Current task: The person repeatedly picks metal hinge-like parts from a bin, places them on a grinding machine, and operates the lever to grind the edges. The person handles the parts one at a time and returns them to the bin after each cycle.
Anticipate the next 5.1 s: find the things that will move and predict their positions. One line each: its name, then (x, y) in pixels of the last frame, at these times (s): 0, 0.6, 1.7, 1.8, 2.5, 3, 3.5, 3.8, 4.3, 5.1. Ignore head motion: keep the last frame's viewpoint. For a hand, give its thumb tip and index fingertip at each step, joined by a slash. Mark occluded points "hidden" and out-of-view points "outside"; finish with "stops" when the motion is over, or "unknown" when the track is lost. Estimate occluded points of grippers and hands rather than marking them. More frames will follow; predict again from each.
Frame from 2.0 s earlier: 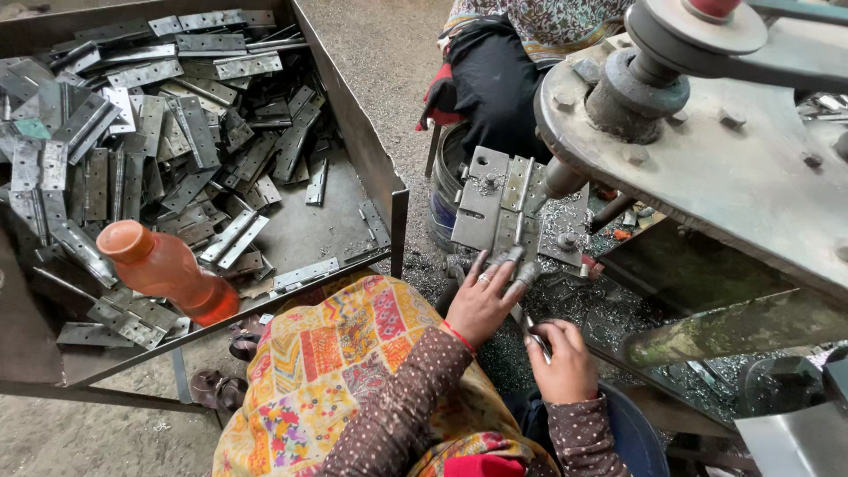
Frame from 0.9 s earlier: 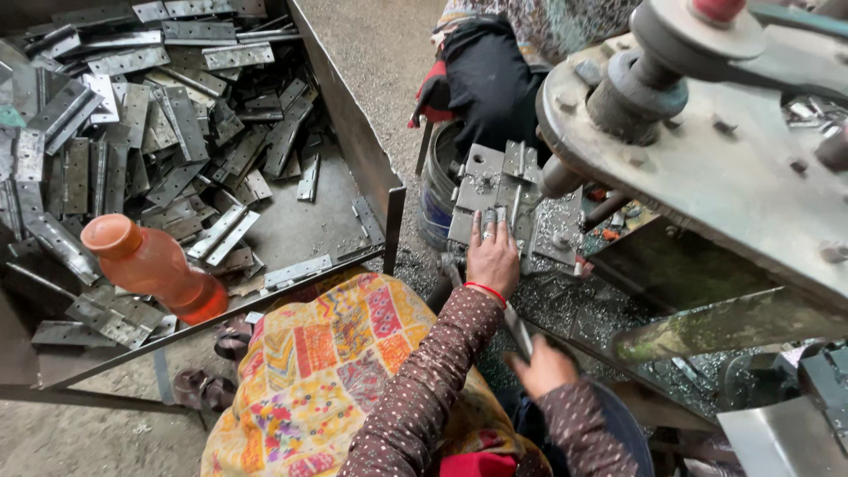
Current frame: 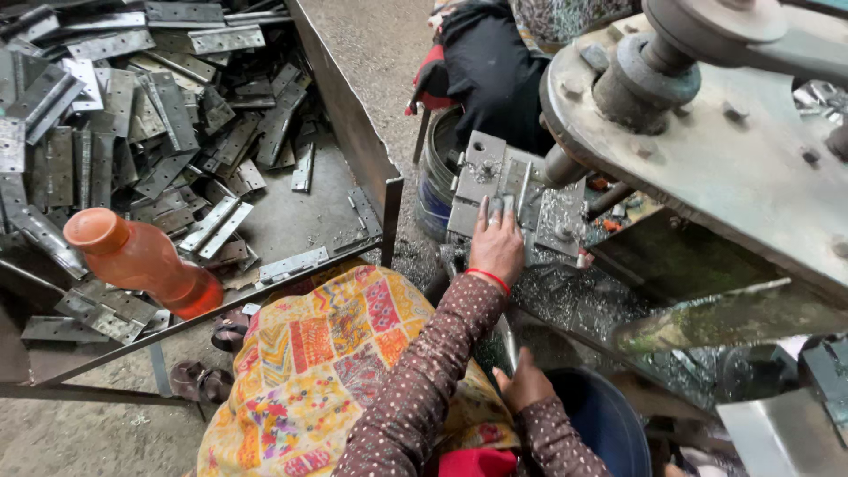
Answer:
metal machine lever: (506, 338) (506, 337) (526, 333) (526, 333) (508, 346) (515, 326) (517, 330) (506, 343) (513, 323) (513, 303)
steel hinge: (522, 192) (526, 177) (487, 230) (500, 225) (519, 233) (516, 211) (521, 216) (527, 197) (526, 182) (525, 173)
left hand: (514, 236)/(510, 218) (517, 217)/(511, 208) (520, 246)/(517, 233) (500, 244)/(488, 217) (509, 262)/(506, 237) (508, 248)/(504, 230) (514, 251)/(511, 239) (518, 235)/(514, 228) (515, 223)/(512, 213) (315, 237)/(299, 214)
right hand: (498, 370)/(525, 354) (498, 373)/(523, 357) (548, 329)/(568, 318) (546, 332)/(566, 322) (505, 365)/(527, 344) (503, 360)/(534, 348) (505, 361)/(535, 350) (496, 374)/(520, 359) (507, 360)/(533, 353) (555, 310)/(578, 297)

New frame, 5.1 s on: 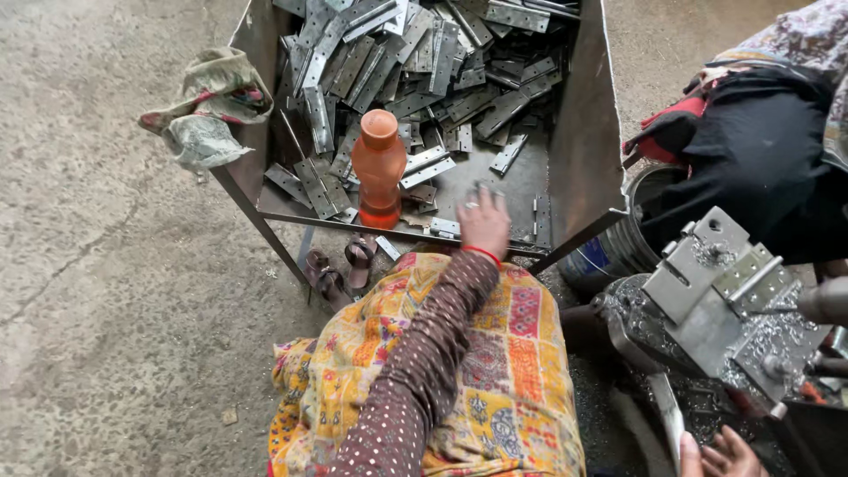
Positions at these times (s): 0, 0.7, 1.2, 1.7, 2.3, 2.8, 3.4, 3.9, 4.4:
metal machine lever: (661, 394) (661, 394) (661, 394) (659, 405) (610, 412) (629, 409) (640, 405) (642, 408) (624, 412)
steel hinge: (425, 166) (451, 167) (664, 222) (736, 343) (742, 322) (743, 326) (756, 306) (751, 313) (761, 304)
left hand: (496, 213)/(494, 186) (454, 181)/(452, 182) (617, 245)/(629, 227) (697, 375)/(692, 329) (694, 344)/(701, 320) (689, 349)/(694, 325) (705, 330)/(709, 312) (695, 339)/(700, 322) (707, 333)/(708, 320)
right hand: (687, 422)/(724, 427) (686, 428)/(719, 424) (672, 428)/(702, 419) (628, 435)/(683, 417) (584, 437)/(614, 440) (601, 435)/(637, 443) (609, 428)/(646, 437) (611, 432)/(650, 440) (597, 435)/(635, 439)

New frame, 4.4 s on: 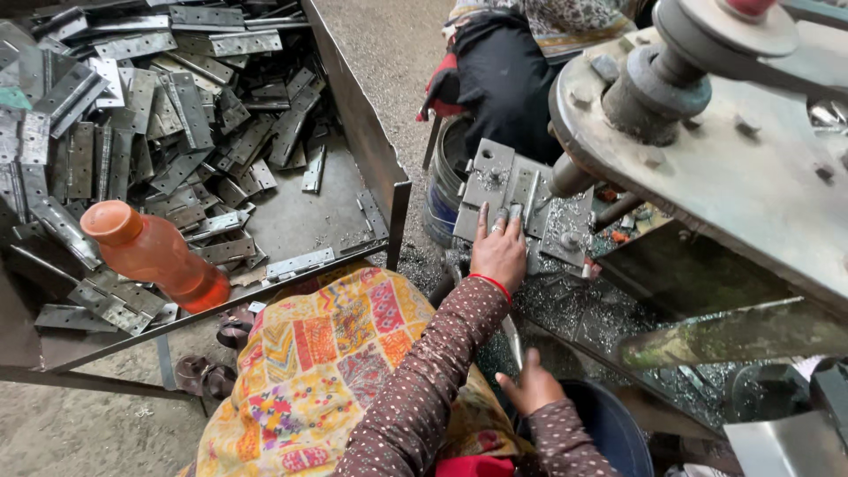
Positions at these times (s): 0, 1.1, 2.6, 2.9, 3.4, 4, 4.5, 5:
metal machine lever: (511, 335) (530, 327) (509, 338) (521, 330) (508, 341) (510, 339) (508, 344) (513, 315)
steel hinge: (529, 201) (529, 265) (518, 219) (521, 232) (520, 207) (531, 188) (527, 186) (524, 183)
left hand: (518, 241)/(517, 230) (514, 287)/(520, 271) (507, 253)/(506, 231) (509, 272)/(507, 251) (510, 250)/(508, 230) (521, 234)/(518, 216) (518, 221)/(514, 212) (518, 223)/(510, 213)
right hand: (502, 368)/(531, 350) (550, 319)/(578, 303) (494, 376)/(518, 361) (511, 360)/(539, 349) (497, 376)/(519, 361) (498, 377)/(523, 360) (501, 376)/(530, 356) (503, 352)/(536, 341)

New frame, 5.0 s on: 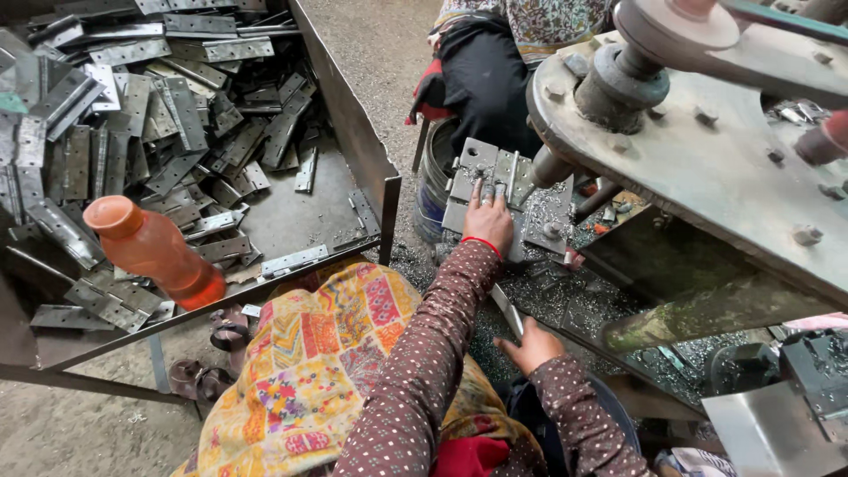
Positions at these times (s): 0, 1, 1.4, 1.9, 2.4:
metal machine lever: (505, 307) (532, 295) stops
dark steel hinge: (224, 248) (224, 248) (224, 248) (235, 238) (294, 206)
left hand: (507, 216)/(499, 208) (450, 248)/(447, 224) (304, 238)/(291, 225) (272, 227)/(271, 229) (312, 222)/(316, 202)
right hand: (496, 342)/(527, 331) (527, 323)/(533, 318) (548, 317)/(550, 317) (554, 314)/(557, 314) (544, 320)/(547, 317)

